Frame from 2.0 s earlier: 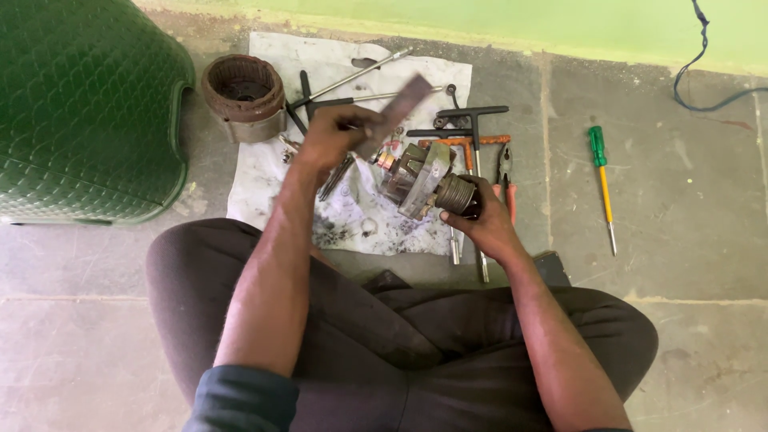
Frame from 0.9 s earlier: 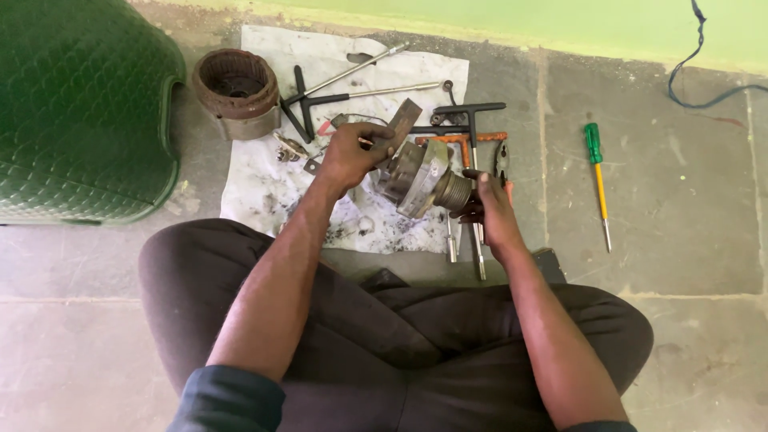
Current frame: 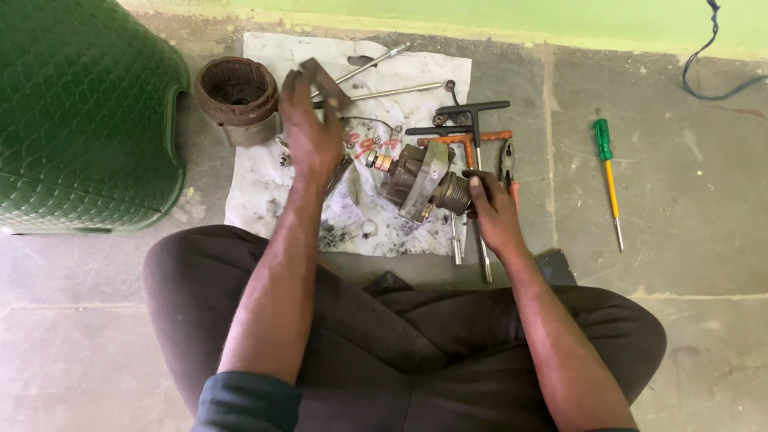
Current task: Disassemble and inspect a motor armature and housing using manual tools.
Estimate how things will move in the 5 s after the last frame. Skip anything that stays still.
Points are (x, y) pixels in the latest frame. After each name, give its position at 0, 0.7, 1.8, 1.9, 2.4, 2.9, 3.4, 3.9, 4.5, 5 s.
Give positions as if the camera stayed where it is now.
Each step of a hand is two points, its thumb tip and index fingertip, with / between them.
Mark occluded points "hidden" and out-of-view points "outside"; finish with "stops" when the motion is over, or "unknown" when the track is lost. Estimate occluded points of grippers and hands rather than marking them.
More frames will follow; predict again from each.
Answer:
armature with pulley and end bracket: (420, 181) (425, 179) (415, 180) (416, 185) (419, 197) (414, 192) (402, 197) (404, 196) (408, 203) (417, 194)
left hand: (331, 101)/(310, 66) (336, 144)/(336, 121) (350, 157)/(356, 146) (348, 161)/(353, 148) (348, 163)/(346, 160) (344, 168)/(341, 162) (357, 154)/(348, 179) (358, 158)/(351, 168) (368, 173)/(367, 173) (375, 155)/(365, 181)
right hand: (474, 180)/(467, 177) (474, 181)/(470, 179) (468, 187)/(455, 198) (469, 198)/(464, 205) (482, 211)/(476, 212) (462, 219)/(460, 201) (458, 189)/(457, 186) (447, 202)/(460, 196) (418, 229)/(431, 207) (453, 195)/(460, 180)

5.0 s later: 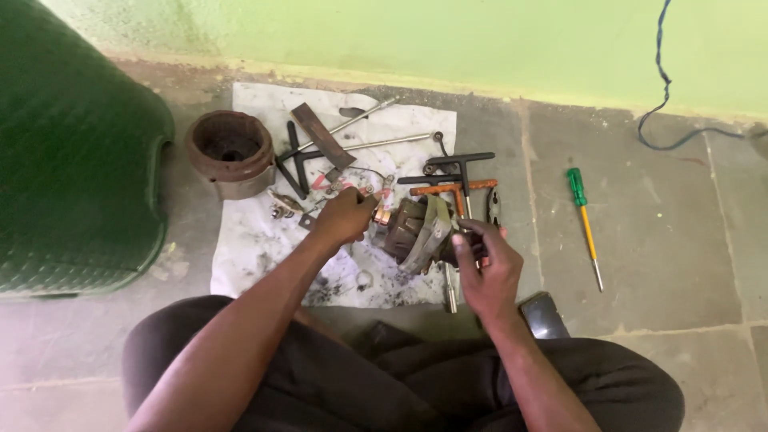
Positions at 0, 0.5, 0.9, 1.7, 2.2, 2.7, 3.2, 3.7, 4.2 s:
left hand: (379, 196)/(368, 220) (388, 201)/(372, 214) (386, 209)/(378, 201) (389, 211)/(385, 202) (386, 198)/(376, 204) (371, 215)/(377, 200) (360, 207)/(366, 192) stops
right hand: (458, 237)/(464, 223) (435, 226)/(449, 217) (445, 226)/(459, 208) (442, 229)/(456, 211) (437, 230)/(453, 205) (427, 232)/(447, 202) (415, 244)/(439, 194) (459, 214)/(471, 194) (455, 240)/(460, 218)

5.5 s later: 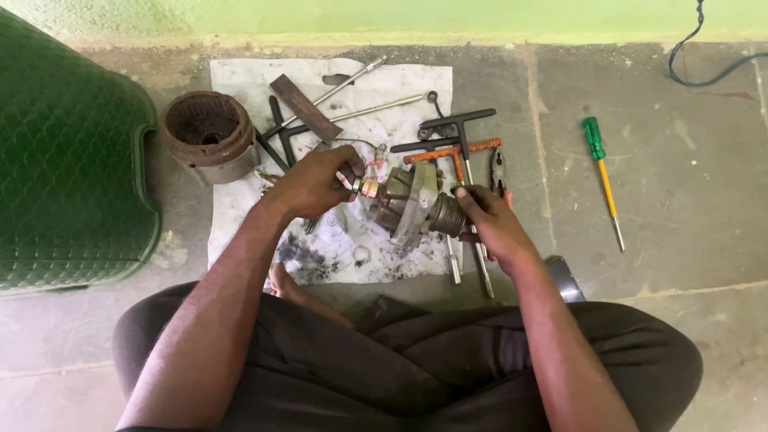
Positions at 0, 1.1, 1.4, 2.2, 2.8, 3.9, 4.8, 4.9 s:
armature with pulley and end bracket: (412, 205) (415, 205) (413, 207) (413, 195) (429, 149) (413, 192) stops
round vented motor housing with stator: (210, 134) (210, 134) (210, 134) (210, 134) (210, 134) (210, 134) (214, 130) (217, 120)
left hand: (353, 198)/(357, 173) (366, 170)/(355, 192) (363, 191)/(363, 179) (351, 158)/(348, 145) (355, 123)/(364, 148) (370, 169)/(361, 169) (196, 136)/(164, 131) (189, 124)/(160, 108)
right hand: (461, 192)/(459, 190) (460, 199)/(453, 195) (458, 196)/(460, 191) (424, 185)/(440, 160) (491, 156)/(481, 128) (454, 174)/(441, 185) (499, 227)/(509, 201) (513, 219)/(522, 193)

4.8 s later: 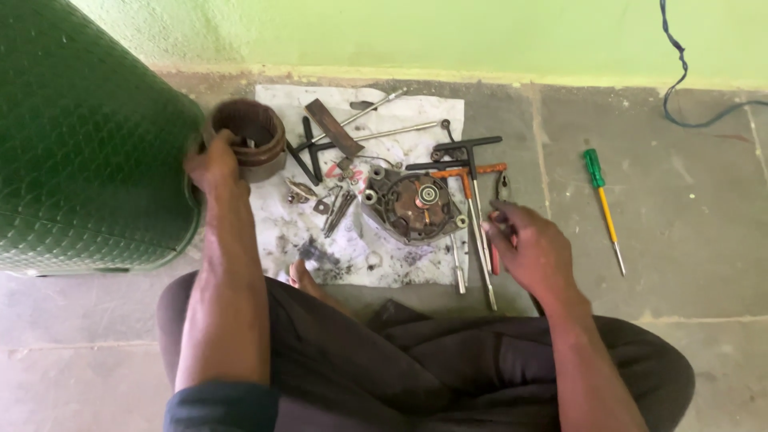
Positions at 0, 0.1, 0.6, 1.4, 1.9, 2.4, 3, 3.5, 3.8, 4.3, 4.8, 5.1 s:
round vented motor housing with stator: (248, 137) (254, 126) (435, 248) (433, 244) (434, 247) (436, 250) (429, 247) (427, 264) (433, 268) (424, 285) (438, 270) (456, 268)
left hand: (234, 141)/(207, 136) (232, 127)/(209, 115) (421, 231)/(415, 197) (408, 215)/(419, 187) (404, 213)/(419, 192) (393, 225)/(423, 234) (362, 208)/(418, 219) (378, 204)/(424, 215) (381, 213)/(426, 225) (370, 223)/(421, 238) (377, 213)/(425, 223) (398, 214)/(445, 233)
right hand: (487, 225)/(497, 204) (499, 217)/(507, 196) (505, 236)/(506, 211) (484, 242)/(458, 205) (470, 245)/(490, 195) (405, 293)/(457, 245) (427, 292)/(497, 179) (421, 319)/(497, 217) (437, 317)/(497, 205) (539, 248)/(478, 225) (502, 236)/(492, 207) (502, 257)/(544, 209)

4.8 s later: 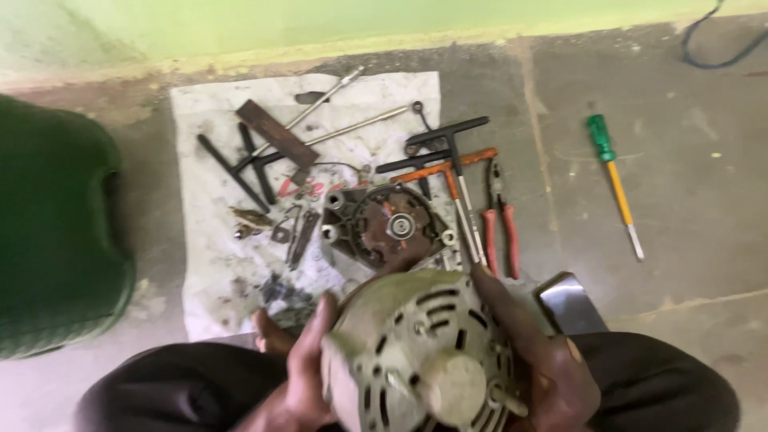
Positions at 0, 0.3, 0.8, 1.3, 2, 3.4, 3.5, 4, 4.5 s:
round vented motor housing with stator: (420, 360) (442, 356) (412, 319) (407, 321) (367, 343) (357, 315) (358, 317) (349, 324) (350, 336)
left hand: (325, 295)/(399, 282) (359, 276)/(428, 284) (342, 282)/(404, 276) (343, 304)/(397, 286) (361, 348)/(364, 332) (346, 306)/(328, 299) (348, 307)/(326, 297) (326, 318)/(324, 298) (322, 320)/(316, 309)
right hand: (507, 345)/(488, 280) (511, 430)/(576, 333) (507, 377)/(497, 260) (478, 332)/(437, 285) (404, 360)/(384, 333) (381, 345)/(386, 299) (380, 346)/(386, 302) (371, 355)/(382, 313) (383, 353)/(376, 315)

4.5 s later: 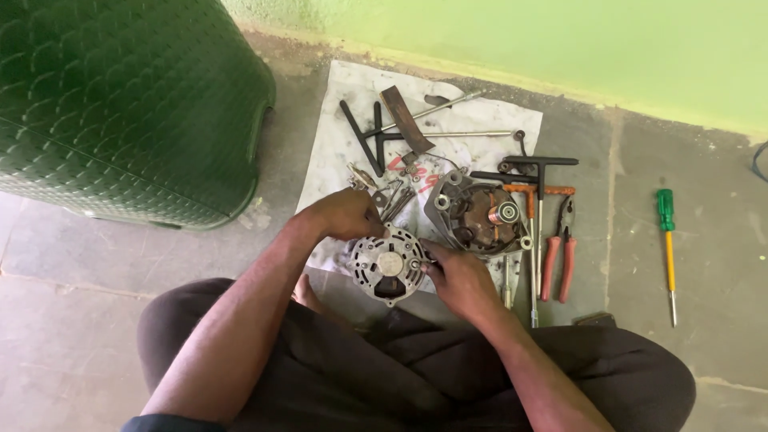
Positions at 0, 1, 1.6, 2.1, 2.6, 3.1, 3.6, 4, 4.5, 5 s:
left hand: (379, 234)/(373, 229) (362, 247)/(363, 238) (370, 234)/(366, 234) (348, 217)/(354, 210) (369, 205)/(363, 191) (371, 199)/(372, 183) (399, 172)/(404, 168) (400, 172)/(402, 169) (405, 175)/(409, 170) (403, 173)/(405, 160)
right hand: (422, 268)/(423, 241) (418, 270)/(420, 253) (412, 273)/(409, 263) (407, 272)/(414, 262) (488, 207)/(532, 180) (459, 240)/(507, 180) (458, 236)/(504, 184) (455, 235)/(504, 182) (455, 236)/(507, 182) (496, 214)/(545, 179)

